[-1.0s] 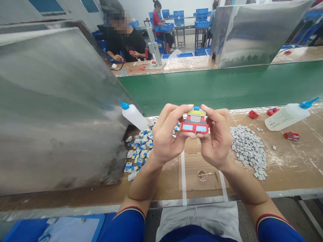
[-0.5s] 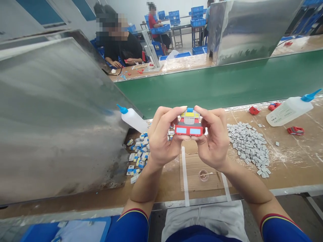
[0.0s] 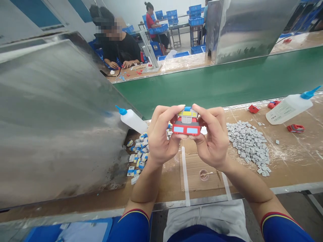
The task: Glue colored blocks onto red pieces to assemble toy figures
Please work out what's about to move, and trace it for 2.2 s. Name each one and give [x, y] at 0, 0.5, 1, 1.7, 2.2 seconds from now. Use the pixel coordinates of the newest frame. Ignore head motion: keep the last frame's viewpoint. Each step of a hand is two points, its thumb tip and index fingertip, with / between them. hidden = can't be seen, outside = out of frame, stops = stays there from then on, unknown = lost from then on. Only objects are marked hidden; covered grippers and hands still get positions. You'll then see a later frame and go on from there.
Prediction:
red toy figure with grey, yellow and blue blocks: [187, 122] [183, 119] [182, 116] [187, 119] [187, 122]
left hand: [188, 140]/[186, 107] [182, 133]/[185, 105] [177, 118]/[194, 113] [186, 135]/[187, 104] [189, 135]/[186, 105]
right hand: [192, 136]/[190, 105] [187, 133]/[197, 103] [187, 132]/[201, 98] [183, 136]/[190, 102] [189, 137]/[189, 107]

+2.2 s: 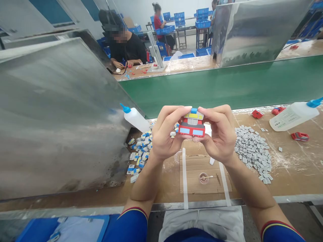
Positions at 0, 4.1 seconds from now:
red toy figure with grey, yellow and blue blocks: [192, 124] [174, 130]
left hand: [193, 138]/[191, 108] outside/[89, 209]

